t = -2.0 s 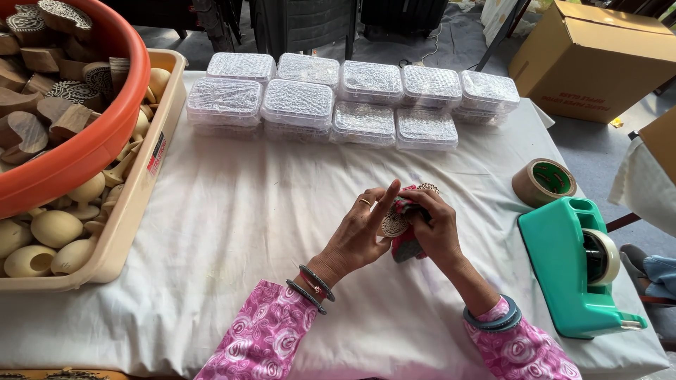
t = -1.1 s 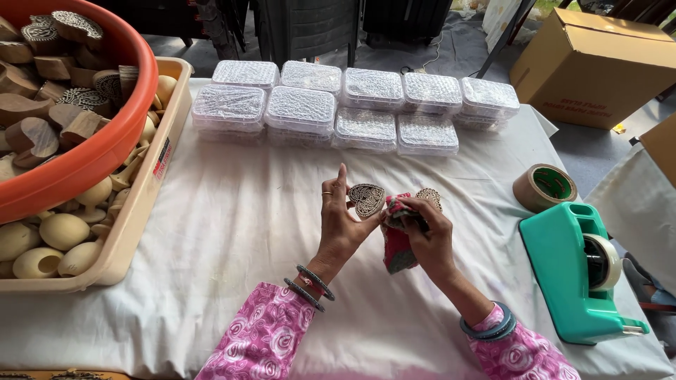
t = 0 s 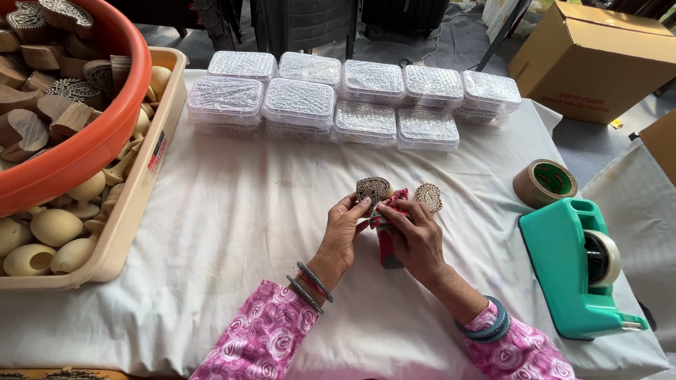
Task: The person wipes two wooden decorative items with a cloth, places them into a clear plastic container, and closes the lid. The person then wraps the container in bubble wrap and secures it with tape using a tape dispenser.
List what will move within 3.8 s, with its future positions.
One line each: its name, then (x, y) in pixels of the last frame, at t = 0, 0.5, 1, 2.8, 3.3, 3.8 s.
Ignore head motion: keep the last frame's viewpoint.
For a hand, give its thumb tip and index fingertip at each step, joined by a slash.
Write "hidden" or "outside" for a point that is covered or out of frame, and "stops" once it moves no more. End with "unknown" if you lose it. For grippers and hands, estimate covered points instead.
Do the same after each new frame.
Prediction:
heart-shaped carved wooden block: (373, 191) (381, 201) (394, 201) stops
red and grey cloth: (389, 229) (420, 292) (418, 294) (399, 265) (429, 266) (413, 263)
left hand: (367, 198)/(373, 193) (371, 199)/(367, 189) (390, 209)/(383, 191) unknown
right hand: (388, 228)/(380, 205) (408, 282)/(385, 273) (402, 283)/(388, 275) (387, 250)/(382, 232) (416, 252)/(414, 234) (404, 247)/(401, 230)

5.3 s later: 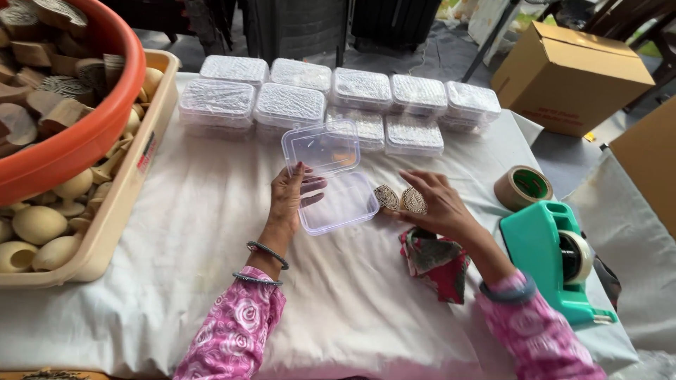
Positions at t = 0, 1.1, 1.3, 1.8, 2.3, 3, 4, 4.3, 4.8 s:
heart-shaped carved wooden block: (387, 199) (406, 188) stops
oval paisley carved wooden block: (413, 202) (436, 197) stops
red and grey cloth: (434, 262) (427, 263) (411, 230) (373, 232) (338, 234) (355, 197) (400, 219) (369, 198) (373, 204)
clear plastic container with hinged lid: (330, 182) (347, 195) (349, 189) (339, 168) (337, 163) (363, 215) (365, 213) (362, 217) (361, 208)
left hand: (302, 166)/(310, 173) (317, 173)/(331, 181) (316, 170)/(334, 173) (305, 167)/(323, 169) (306, 164)/(321, 164) (362, 205)/(356, 189) (358, 210)/(355, 188) (362, 210)/(356, 194) (350, 186)/(357, 184)
right hand: (397, 214)/(403, 171) (429, 262)/(421, 239) (409, 222)/(407, 200) (333, 211)/(319, 198) (329, 217)/(327, 198) (353, 193)/(348, 173) (390, 208)/(382, 201) (364, 184)/(363, 168) (367, 199)/(375, 190)

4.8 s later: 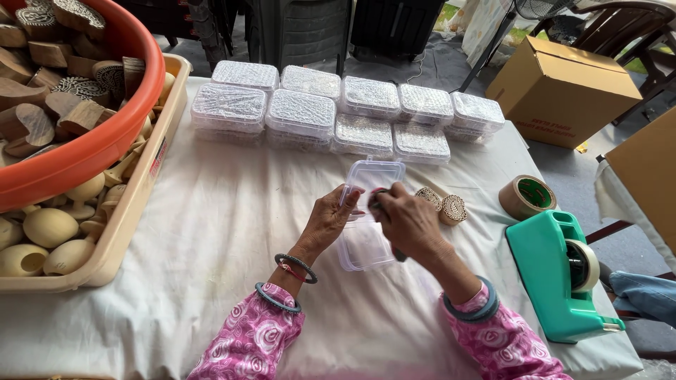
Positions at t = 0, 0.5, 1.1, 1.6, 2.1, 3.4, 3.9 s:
red and grey cloth: (381, 214) (377, 206) (365, 219) (396, 209) (397, 221) (355, 265) (358, 247)
clear plastic container with hinged lid: (370, 217) (371, 223) (366, 219) (362, 217) (350, 197) (351, 189) (356, 184)
left hand: (360, 195)/(364, 194) (343, 188)/(360, 194) (339, 185)/(358, 192) (341, 183)/(354, 194) (320, 171)/(337, 170) (326, 174)/(336, 161) (339, 182)/(346, 169)
right hand: (376, 209)/(383, 200) (372, 190)/(369, 171) (369, 222)/(350, 213) (396, 193)/(395, 177) (389, 207)/(383, 192) (347, 244)/(336, 236) (351, 227)/(352, 215)

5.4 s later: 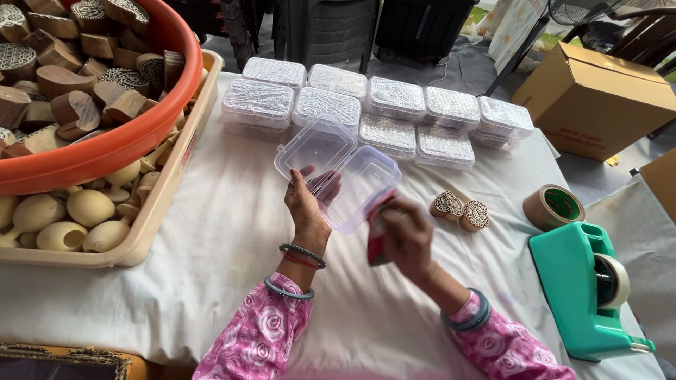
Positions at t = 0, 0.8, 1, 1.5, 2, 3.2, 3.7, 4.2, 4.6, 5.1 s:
red and grey cloth: (378, 232) (394, 230) (403, 222) (398, 218) (393, 221) (398, 229) (425, 222) (461, 232) (397, 254) (385, 232)
clear plastic container with hinged lid: (340, 176) (386, 208) (367, 192) (345, 180) (367, 186) (377, 186) (381, 218) (390, 233) (372, 234) (372, 240)
left hand: (290, 171)/(310, 169) (358, 177)/(371, 170) (335, 163)/(349, 158) (304, 165)/(320, 165) (352, 189)/(352, 180) (366, 193)/(374, 185) (369, 198)/(364, 178) (379, 209)/(382, 203) (370, 216)/(369, 184) (361, 217)/(358, 210)
right hand: (389, 229)/(385, 214) (402, 212)/(384, 205) (414, 205)/(404, 188) (401, 210)/(406, 189) (400, 218)/(400, 201) (398, 220)/(395, 205) (427, 194)/(425, 187) (452, 223)/(443, 211) (383, 259)/(376, 226) (374, 222)/(366, 200)

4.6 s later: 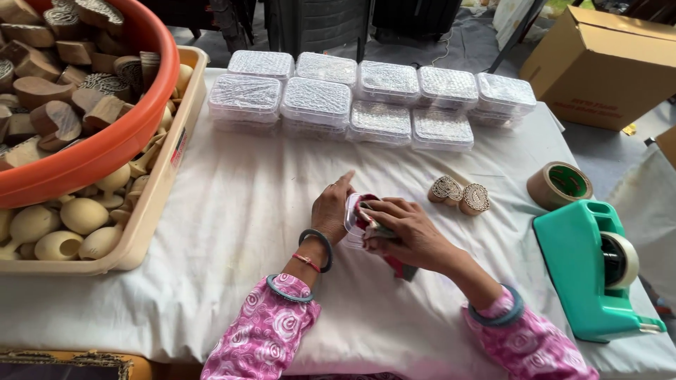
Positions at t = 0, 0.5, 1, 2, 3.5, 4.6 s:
red and grey cloth: (384, 241) (373, 219) (369, 222) (415, 227) (393, 220) (409, 222)
clear plastic container with hinged lid: (361, 222) (363, 227) (365, 231) (375, 222) (360, 200) (380, 227)
left hand: (358, 203)/(355, 171) (351, 205)/(346, 198) (354, 203)/(350, 197) (347, 200)/(348, 195) (335, 189)/(345, 173) (357, 192)/(374, 176)
right hand: (371, 246)/(361, 214) (361, 210)/(351, 188) (358, 217)/(339, 201) (417, 211)/(411, 199) (392, 226)/(382, 208) (421, 199)/(410, 186)

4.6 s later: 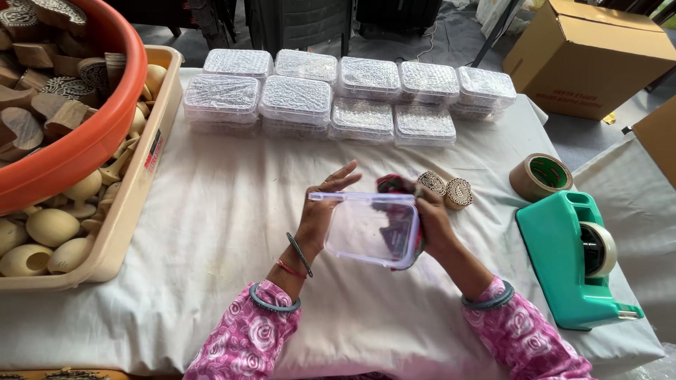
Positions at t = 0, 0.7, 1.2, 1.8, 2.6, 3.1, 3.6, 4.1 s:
red and grey cloth: (398, 220) (420, 205) (390, 199) (379, 208) (430, 196) (417, 201) (410, 200) (396, 209)
clear plastic container with hinged lid: (369, 227) (372, 189) (354, 180) (364, 171) (371, 187) (379, 225) (384, 234) (369, 206)
left hand: (344, 192)/(361, 175) (354, 190)/(360, 184) (334, 185)/(337, 172) (343, 189)/(356, 180) (351, 185)/(361, 173) (365, 199)/(362, 177) (379, 219)/(379, 185) (360, 190)/(354, 187)
right hand: (410, 197)/(399, 184) (416, 188)/(428, 172) (389, 228)/(378, 213) (368, 237)/(359, 228) (433, 183)/(442, 165) (410, 201)/(409, 182) (395, 211)/(386, 195) (393, 184)/(394, 166)

